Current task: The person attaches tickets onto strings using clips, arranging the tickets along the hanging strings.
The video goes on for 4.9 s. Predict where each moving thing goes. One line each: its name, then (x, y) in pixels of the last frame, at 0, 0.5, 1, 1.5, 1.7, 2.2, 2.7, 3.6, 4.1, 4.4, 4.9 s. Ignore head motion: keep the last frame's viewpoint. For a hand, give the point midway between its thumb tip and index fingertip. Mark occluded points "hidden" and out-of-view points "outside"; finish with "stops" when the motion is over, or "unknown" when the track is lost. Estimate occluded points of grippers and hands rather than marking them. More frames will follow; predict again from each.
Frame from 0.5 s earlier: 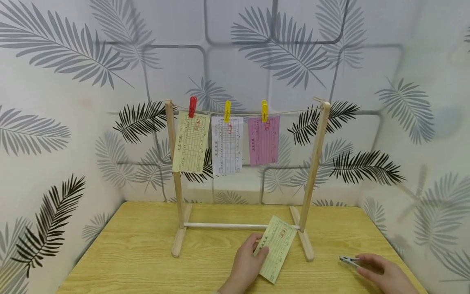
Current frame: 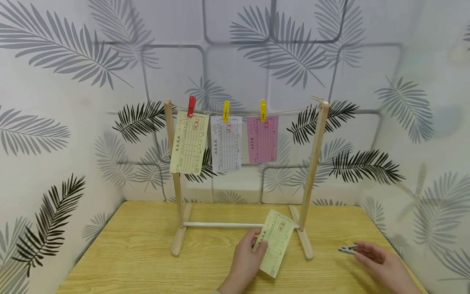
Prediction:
pale yellow ticket: (274, 243) (274, 230) (274, 215) (278, 199) (280, 194) (285, 183) (289, 173) (292, 162) (293, 157) (295, 155) (296, 151)
grey clip: (348, 250) (345, 229) (339, 206) (337, 175) (335, 163) (330, 139) (322, 119) (311, 100) (307, 101) (305, 106) (304, 109)
left hand: (266, 229) (266, 218) (266, 206) (269, 193) (271, 189) (276, 180) (280, 171) (282, 161) (284, 156) (285, 154) (286, 151)
right hand: (345, 239) (340, 217) (336, 197) (334, 168) (332, 159) (327, 135) (318, 115) (308, 97) (302, 97) (301, 101) (299, 104)

